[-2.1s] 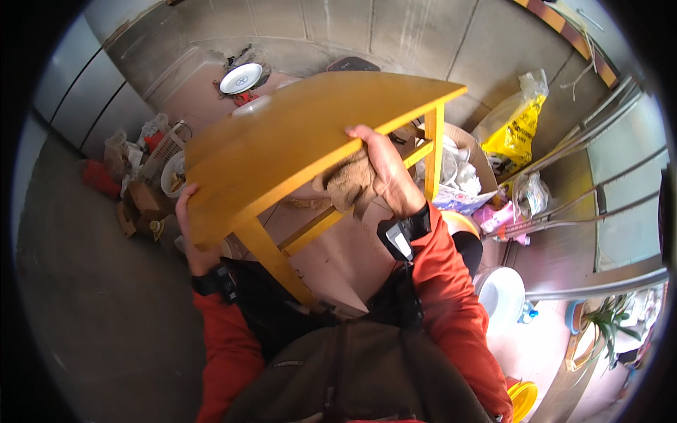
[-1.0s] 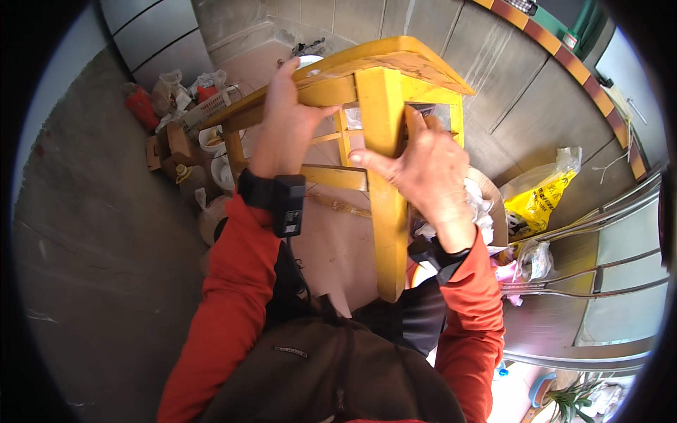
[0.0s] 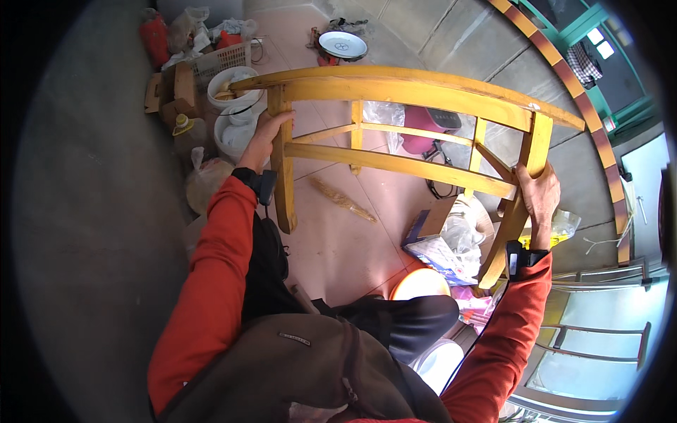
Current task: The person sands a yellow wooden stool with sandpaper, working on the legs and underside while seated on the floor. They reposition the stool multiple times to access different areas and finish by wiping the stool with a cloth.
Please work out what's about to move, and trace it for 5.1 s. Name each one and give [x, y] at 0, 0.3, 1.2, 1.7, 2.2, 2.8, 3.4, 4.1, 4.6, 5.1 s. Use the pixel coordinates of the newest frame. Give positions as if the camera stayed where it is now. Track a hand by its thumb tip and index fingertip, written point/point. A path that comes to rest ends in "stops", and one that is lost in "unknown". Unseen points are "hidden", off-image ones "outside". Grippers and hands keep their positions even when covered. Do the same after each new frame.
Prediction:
yellow wooden stool: [402, 89] [418, 102] [405, 96] [423, 120] [424, 116] [429, 114] [425, 114] [426, 116] [422, 115] [396, 110]
brown cloth: hidden hidden hidden hidden [519, 233] [509, 183] [511, 191] [519, 191] [499, 187] [417, 130]
left hand: [294, 113]/[292, 113] [296, 119]/[294, 116] [255, 117]/[252, 114] [290, 114]/[287, 109] [305, 100]/[301, 97] [304, 98]/[300, 99] [303, 98]/[299, 97] [300, 98]/[297, 95] [309, 100]/[304, 93] [301, 89]/[313, 96]
right hand: [522, 166]/[534, 164] [531, 177]/[541, 177] [519, 169]/[528, 168] [513, 203]/[521, 205] [545, 214]/[542, 217] [543, 164]/[548, 164] [547, 169]/[550, 177] [528, 185]/[550, 189] [521, 179]/[534, 178] [417, 125]/[433, 118]

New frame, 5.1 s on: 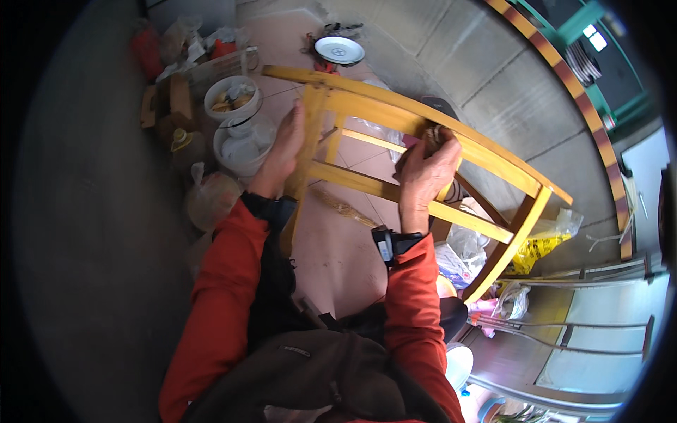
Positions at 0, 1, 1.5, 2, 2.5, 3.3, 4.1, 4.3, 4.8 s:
yellow wooden stool: [402, 122] [427, 134] [405, 131] [404, 124] [408, 126] [427, 134] [434, 131] [446, 158] [431, 172]
brown cloth: [425, 143] [347, 123] [310, 133] [298, 257] [301, 174] [325, 167] [519, 234] [498, 253] [476, 263]
left hand: [304, 102]/[316, 109] [307, 100]/[326, 108] [308, 113]/[324, 99] [311, 99]/[330, 107] [308, 98]/[331, 102] [293, 98]/[308, 108] [311, 107]/[301, 104] [301, 112]/[295, 106] [303, 138]/[293, 128]
right hand: [424, 137]/[442, 130] [349, 128]/[341, 108] [313, 127]/[318, 103] [309, 258]/[300, 245] [296, 209]/[291, 195] [330, 192]/[332, 179] [503, 237]/[514, 232] [488, 251]/[495, 248] [484, 248]/[494, 247]

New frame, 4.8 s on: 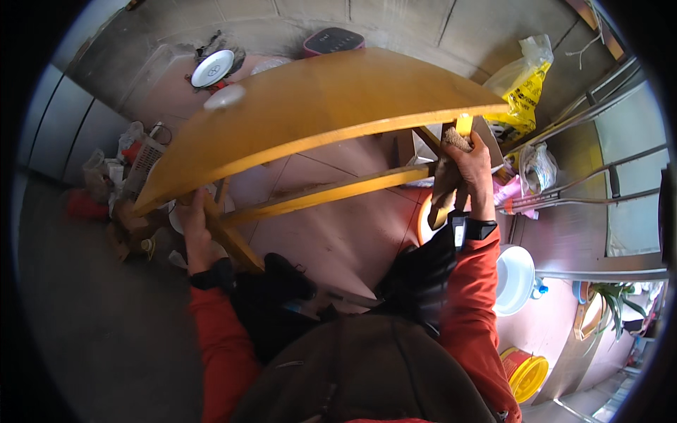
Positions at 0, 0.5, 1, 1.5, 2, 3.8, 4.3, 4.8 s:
yellow wooden stool: [317, 116] [304, 125] [302, 73] [307, 64] [333, 74] [340, 91] [340, 97] [342, 100]
brown cloth: [451, 164] [472, 163] [445, 100] [441, 98] [465, 120] [469, 227] [459, 243] [446, 246]
left hand: [201, 185]/[194, 182] [187, 183]/[181, 176] [183, 112]/[182, 121] [189, 79]/[149, 74] [326, 45]/[306, 36] [315, 46]/[303, 45] [326, 43]/[310, 39] [329, 45]/[311, 42]
right hand: [447, 143]/[460, 132] [467, 134]/[475, 128] [437, 72]/[448, 70] [434, 75]/[448, 72] [469, 78]/[488, 79] [467, 235]/[473, 219] [453, 243]/[468, 235] [445, 245]/[456, 235]

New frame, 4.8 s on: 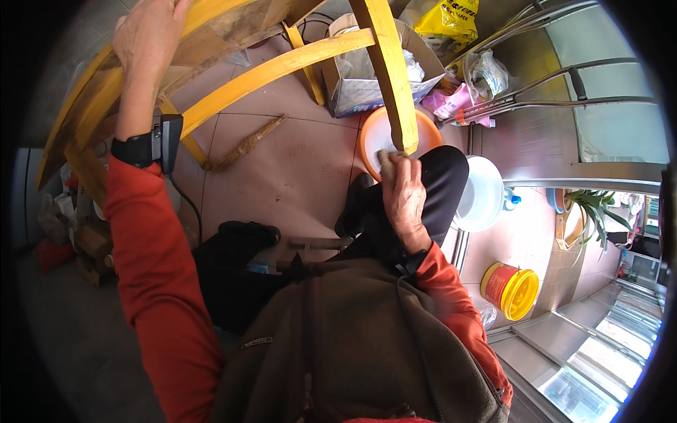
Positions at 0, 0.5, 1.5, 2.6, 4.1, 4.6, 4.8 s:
yellow wooden stool: [222, 37] [217, 33] [213, 27] [212, 27] [219, 65] [205, 42] [193, 42]
brown cloth: [389, 164] [361, 95] [365, 51] outside [364, 18] [360, 16] [353, 5]
left hand: outside outside outside outside/[184, 0] outside [92, 99]/[72, 85] [124, 171]/[107, 169]
right hand: [389, 164]/[398, 150] [362, 98]/[373, 76] [375, 62]/[376, 40] outside [353, 26]/[374, 12] [356, 26]/[368, 11] [347, 12]/outside

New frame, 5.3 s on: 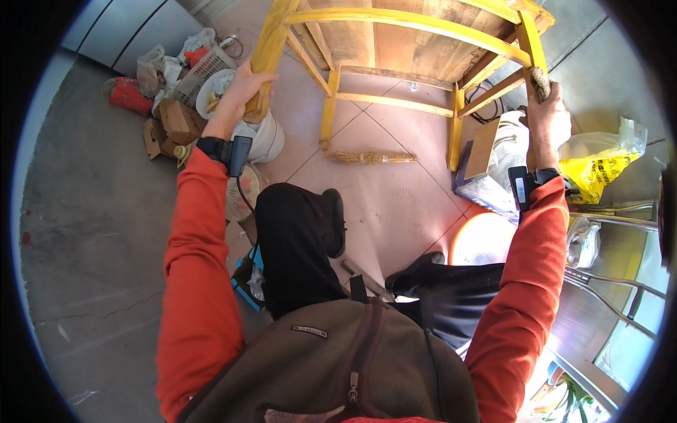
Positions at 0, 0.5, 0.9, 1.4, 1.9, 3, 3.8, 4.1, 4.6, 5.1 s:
yellow wooden stool: [397, 48] [391, 48] [404, 50] [391, 46] [387, 47] [391, 55] [372, 46] [363, 44] [354, 38] [352, 27]
brown cloth: [540, 85] [543, 84] [435, 175] [424, 168] [449, 112] [443, 129] [394, 121] [352, 119] [327, 132] [338, 109]
left hand: [277, 74]/[272, 63] [283, 72]/[278, 62] [278, 61]/[257, 42] [266, 65]/[258, 45] [234, 84]/[226, 63] [208, 104]/[219, 83] [248, 74]/[225, 61] [251, 71]/[228, 55] [257, 70]/[229, 57] [259, 71]/[229, 63]
right hand: [528, 81]/[546, 87] [530, 76]/[550, 85] [431, 152]/[433, 152] [430, 156]/[420, 148] [444, 110]/[456, 113] [442, 125]/[451, 129] [399, 111]/[393, 111] [353, 113]/[351, 116] [327, 132]/[330, 128] [338, 105]/[339, 105]

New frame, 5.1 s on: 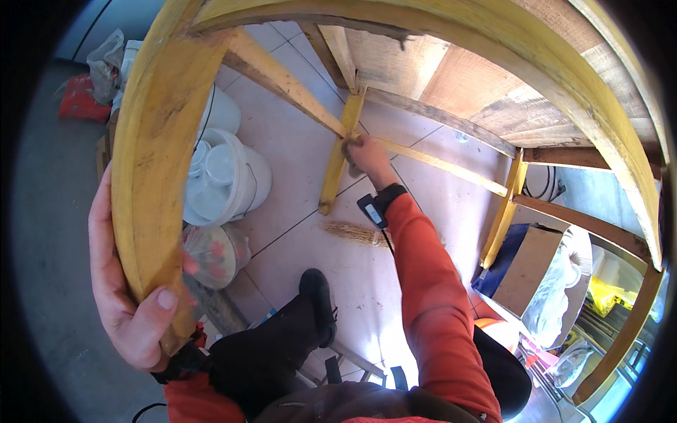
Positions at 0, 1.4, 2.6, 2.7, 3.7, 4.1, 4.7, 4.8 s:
yellow wooden stool: [450, 79] [508, 63] [556, 73] [540, 70] [478, 89] [475, 86] [455, 84] [451, 83]
brown cloth: [352, 150] [502, 17] [563, 191] [572, 192] [551, 154] [514, 154] [361, 95] [370, 87]
left hand: [165, 283]/[119, 170] [168, 277]/[137, 155] [168, 250]/[140, 146] [166, 249]/[141, 153] [132, 273]/[102, 189] [133, 272]/[98, 191] [156, 281]/[103, 178] [156, 282]/[100, 184]
right hand: [353, 146]/[355, 143] [549, 31]/[523, 14] [600, 182]/[597, 156] [608, 185]/[604, 166] [545, 158]/[560, 162] [510, 155]/[524, 155] [366, 105]/[370, 95] [371, 101]/[377, 91]

